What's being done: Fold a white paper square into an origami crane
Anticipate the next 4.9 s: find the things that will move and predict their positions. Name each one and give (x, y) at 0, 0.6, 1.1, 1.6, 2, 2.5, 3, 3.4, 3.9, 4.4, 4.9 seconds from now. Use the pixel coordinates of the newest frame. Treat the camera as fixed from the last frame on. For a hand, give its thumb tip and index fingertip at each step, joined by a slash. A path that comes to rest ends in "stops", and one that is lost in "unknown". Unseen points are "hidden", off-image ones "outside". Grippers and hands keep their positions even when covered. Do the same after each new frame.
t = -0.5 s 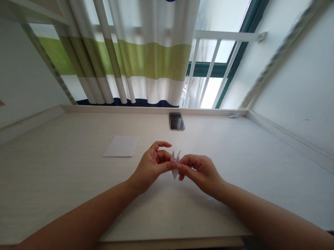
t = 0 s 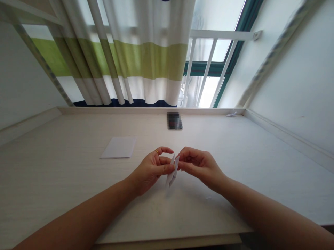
white origami paper crane: (173, 172) (173, 174) (174, 177) (173, 181) (174, 181) (173, 182) (172, 182) (173, 183) (176, 166) stops
left hand: (177, 165)/(173, 153) (178, 169)/(173, 155) (178, 172)/(174, 159) (179, 176)/(176, 162) (179, 180)/(175, 162) (178, 181)/(174, 163) (178, 180)/(173, 163) (179, 181)/(173, 163) (179, 168)/(167, 161) stops
right hand: (178, 165)/(178, 162) (180, 168)/(183, 168) (182, 171)/(186, 174) (183, 175)/(189, 178) (186, 172)/(186, 175) (185, 174)/(187, 178) (185, 172)/(187, 179) (187, 175)/(187, 180) (179, 167)/(180, 167) (180, 165)/(180, 169) (180, 166)/(182, 171)

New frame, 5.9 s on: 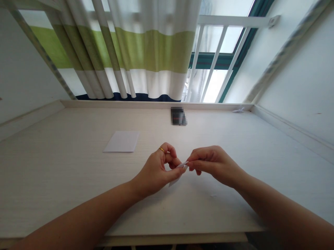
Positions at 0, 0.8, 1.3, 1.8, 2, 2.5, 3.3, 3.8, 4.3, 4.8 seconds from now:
white origami paper crane: (179, 170) (179, 169) (179, 170) (181, 162) (181, 164) (180, 169) (177, 160) (179, 163) (181, 170) (179, 173)
left hand: (186, 168)/(174, 158) (186, 167)/(174, 157) (187, 170)/(175, 156) (185, 166)/(171, 152) (186, 169)/(175, 153) (186, 173)/(172, 157) (184, 163)/(180, 157) (183, 160)/(179, 157) (186, 167)/(186, 165) (188, 166)/(186, 168)
right hand: (188, 165)/(187, 169) (183, 166)/(186, 170) (185, 164)/(187, 170) (184, 164)/(188, 170) (185, 163)/(189, 171) (183, 169)/(194, 177) (181, 164)/(183, 165) (191, 153)/(188, 154) (189, 161)/(189, 164) (190, 166)/(189, 168)

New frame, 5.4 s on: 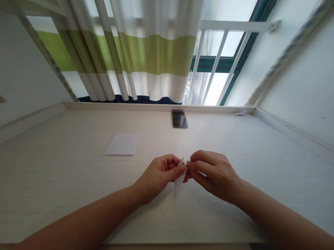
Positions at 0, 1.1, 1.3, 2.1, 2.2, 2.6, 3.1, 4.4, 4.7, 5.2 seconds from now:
white origami paper crane: (180, 175) (178, 172) (179, 174) (176, 171) (179, 163) (183, 165) (183, 167) (177, 170) (177, 170) (179, 165)
left hand: (187, 164)/(185, 168) (185, 163)/(184, 164) (185, 165)/(186, 165) (184, 163)/(186, 163) (182, 164)/(185, 163) (180, 168)/(188, 163) (183, 169)/(187, 170) (182, 163)/(183, 167) (183, 164)/(183, 168) (181, 162)/(181, 167)
right hand: (189, 167)/(190, 175) (189, 168)/(185, 167) (190, 169)/(188, 169) (190, 168)/(185, 164) (190, 165)/(185, 160) (187, 163)/(187, 170) (189, 167)/(192, 174) (188, 166)/(186, 168) (190, 167)/(187, 171) (187, 164)/(190, 171)

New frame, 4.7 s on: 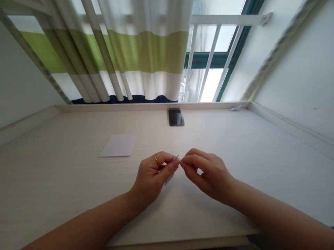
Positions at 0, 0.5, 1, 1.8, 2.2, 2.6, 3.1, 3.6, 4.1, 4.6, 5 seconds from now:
white origami paper crane: (173, 169) (174, 163) (174, 164) (178, 162) (179, 164) (182, 171) (179, 170) (183, 156) (180, 165) (180, 176) (177, 167)
left hand: (179, 162)/(179, 166) (176, 160)/(177, 165) (179, 159)/(181, 163) (181, 165)/(182, 163) (184, 166)/(181, 172) (185, 173)/(183, 175) (182, 172)/(179, 172) (175, 156)/(169, 153) (180, 165)/(175, 174) (178, 171)/(173, 180) (178, 163)/(174, 174)
right hand: (185, 165)/(182, 168) (182, 162)/(185, 169) (179, 162)/(177, 162) (187, 159)/(187, 168) (184, 164)/(187, 167) (186, 164)/(194, 174) (189, 152)/(192, 163) (191, 149)/(201, 161) (188, 151)/(179, 154) (180, 169)/(185, 181) (179, 158)/(186, 173)

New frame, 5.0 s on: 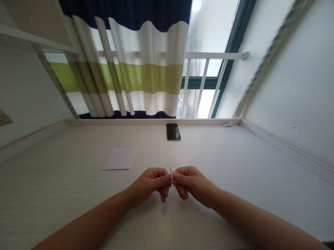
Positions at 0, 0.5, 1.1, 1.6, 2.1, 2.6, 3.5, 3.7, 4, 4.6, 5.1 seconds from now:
right hand: (173, 171)/(178, 185) (177, 149)/(178, 156) (177, 132)/(179, 133) (177, 134)/(179, 134) unknown

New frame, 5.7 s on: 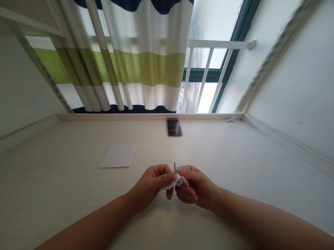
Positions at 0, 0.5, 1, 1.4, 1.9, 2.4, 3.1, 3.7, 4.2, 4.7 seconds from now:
white origami paper crane: (177, 179) (175, 188) (176, 188) (175, 180) (175, 169) (177, 175) stops
left hand: (175, 173)/(172, 182) (171, 171)/(168, 173) (162, 164)/(172, 164) (176, 173)/(174, 173) (173, 167)/(176, 166) (178, 174)/(177, 173) (177, 174)/(176, 172) stops
right hand: (178, 168)/(187, 185) (173, 177)/(185, 191) (174, 176)/(185, 192) (174, 167)/(181, 186) (186, 166)/(179, 158) (181, 169)/(175, 160) (184, 167)/(177, 165) (185, 164)/(180, 167) (186, 164)/(184, 174) (185, 164)/(179, 165)

